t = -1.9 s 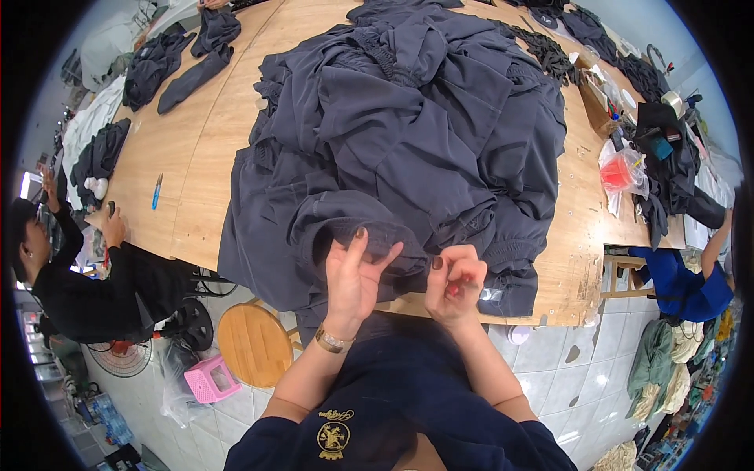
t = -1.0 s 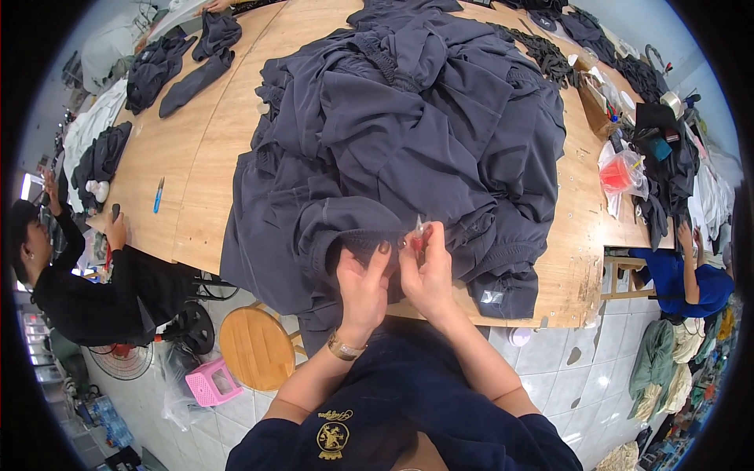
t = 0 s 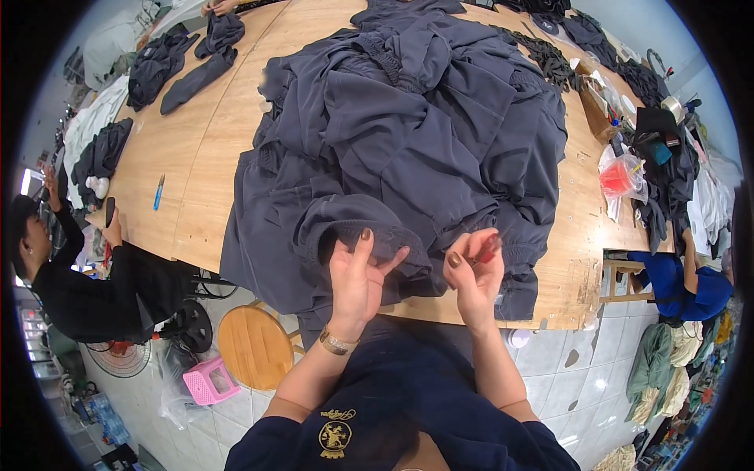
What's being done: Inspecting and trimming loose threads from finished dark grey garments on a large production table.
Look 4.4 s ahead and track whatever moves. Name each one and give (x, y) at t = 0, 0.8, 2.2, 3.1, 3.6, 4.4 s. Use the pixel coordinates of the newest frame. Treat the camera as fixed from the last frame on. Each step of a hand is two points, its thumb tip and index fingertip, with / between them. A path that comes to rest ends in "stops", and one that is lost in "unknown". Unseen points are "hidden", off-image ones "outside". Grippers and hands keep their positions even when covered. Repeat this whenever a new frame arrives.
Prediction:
red-handled thread snips: (488, 248) (436, 231) (409, 258) stops
left hand: (367, 233)/(371, 225) (380, 243)/(381, 231) (364, 239)/(367, 224) stops
right hand: (445, 256)/(465, 254) (411, 240)/(413, 250) (398, 269)/(421, 267) stops

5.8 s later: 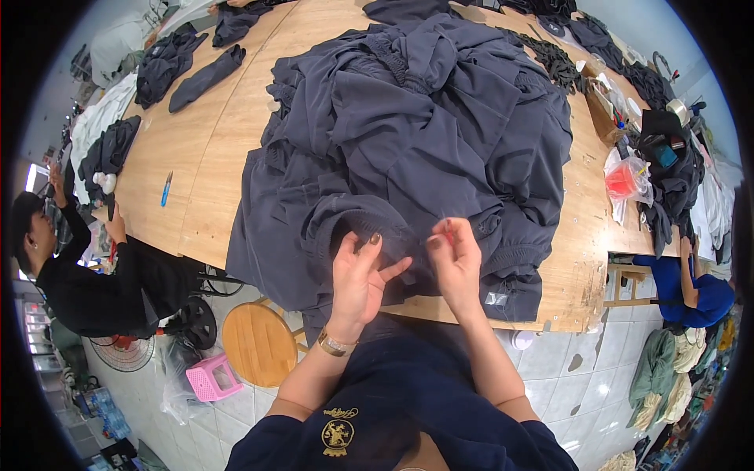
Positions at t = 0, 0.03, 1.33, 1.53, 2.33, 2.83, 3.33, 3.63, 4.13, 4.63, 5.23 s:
red-handled thread snips: (449, 237) (445, 235) (422, 249) (420, 248) (456, 243) (433, 250) (425, 248) (432, 245) (409, 289) (400, 287) (408, 250)
left hand: (376, 239)/(375, 227) (376, 239)/(376, 228) (380, 242)/(376, 225) (384, 245)/(378, 224) (384, 245)/(379, 224) (375, 242)/(373, 223) (382, 246)/(376, 224) (384, 246)/(376, 222) (372, 244)/(356, 222) (393, 264)/(385, 244) (367, 246)/(371, 238)
right hand: (429, 233)/(434, 230) (420, 238)/(428, 228) (411, 260)/(429, 253) (410, 258)/(428, 253) (435, 236)/(438, 236) (421, 257)/(437, 257) (412, 257)/(432, 253) (412, 253)/(424, 254) (400, 288)/(403, 284) (388, 287)/(397, 272) (399, 262)/(418, 252)

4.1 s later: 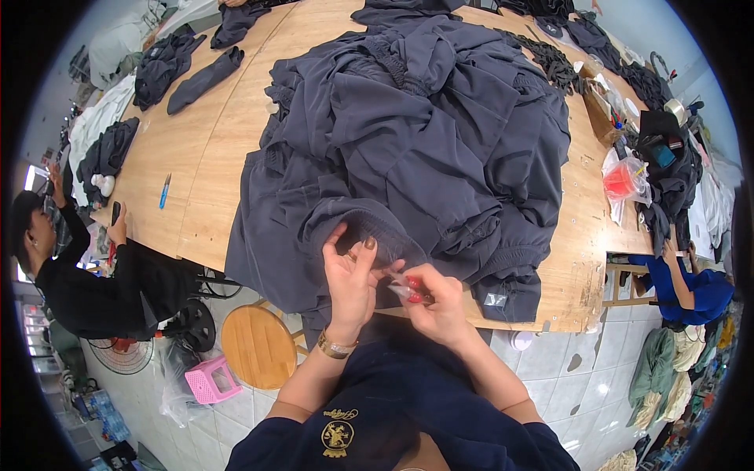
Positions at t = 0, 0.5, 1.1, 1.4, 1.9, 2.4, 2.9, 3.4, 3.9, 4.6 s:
red-handled thread snips: (409, 291) (401, 289) (408, 252) (408, 249) (409, 248) (406, 248) (416, 227) (410, 235) (410, 233) (427, 225)
left hand: (372, 245)/(356, 224) (393, 265)/(385, 246) (367, 248)/(371, 239) (368, 249)/(370, 241) (370, 250)/(370, 242) (373, 255)/(374, 247) (381, 254)/(375, 234) (382, 251)/(382, 228) (382, 251)/(377, 228) (391, 255)/(378, 228)
right hand: (400, 289)/(404, 286) (389, 289)/(397, 273) (399, 264)/(418, 254) (396, 260)/(417, 253) (397, 257)/(415, 252) (398, 257)/(417, 249) (403, 230)/(409, 228) (410, 240)/(413, 227) (401, 235)/(408, 231) (412, 232)/(416, 223)

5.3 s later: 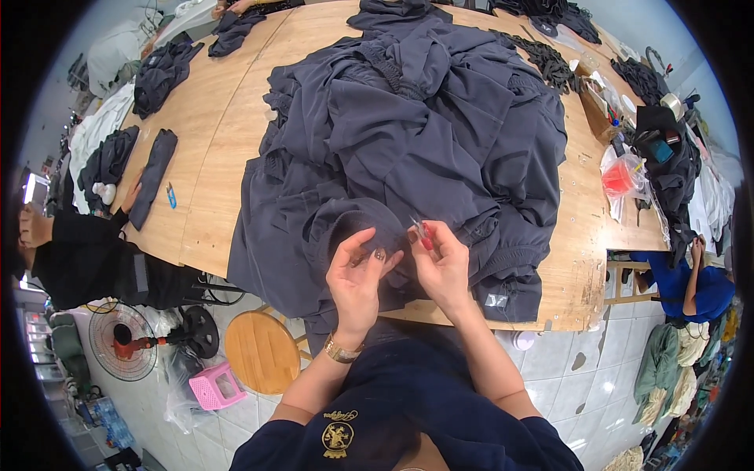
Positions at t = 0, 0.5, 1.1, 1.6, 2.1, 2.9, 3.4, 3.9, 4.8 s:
red-handled thread snips: (423, 234) (409, 252) (408, 249) (404, 249) (415, 249) (408, 248) (407, 232) (432, 246) (420, 253)
left hand: (380, 253)/(374, 231) (366, 248)/(359, 227) (367, 250)/(360, 232) (367, 251)/(368, 235) (356, 245)/(356, 231) (359, 249)/(360, 234) (378, 254)/(365, 229) (383, 255)/(389, 253) (363, 247)/(378, 243)
right hand: (412, 239)/(415, 230) (399, 262)/(416, 260) (400, 257)/(418, 257) (400, 250)/(399, 235) (403, 263)/(423, 259) (402, 257)/(420, 253) (403, 238)/(409, 240) (421, 247)/(426, 249) (410, 261)/(428, 258)

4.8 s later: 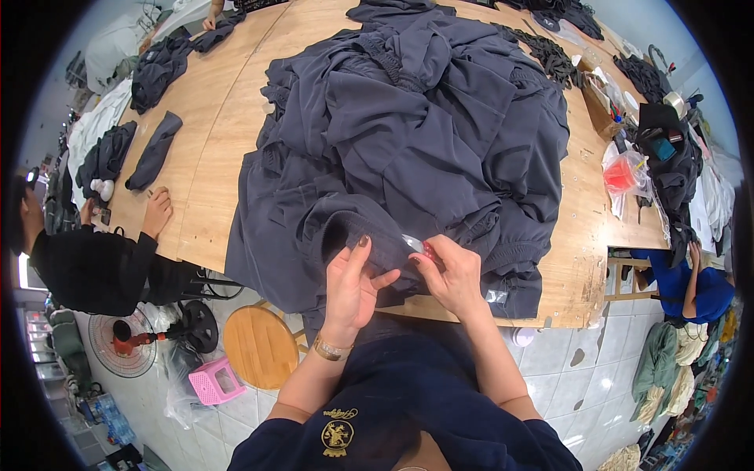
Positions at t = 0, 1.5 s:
left hand: (362, 242)/(378, 238) (381, 246)/(390, 256)
right hand: (410, 257)/(428, 253) (413, 249)/(414, 233)

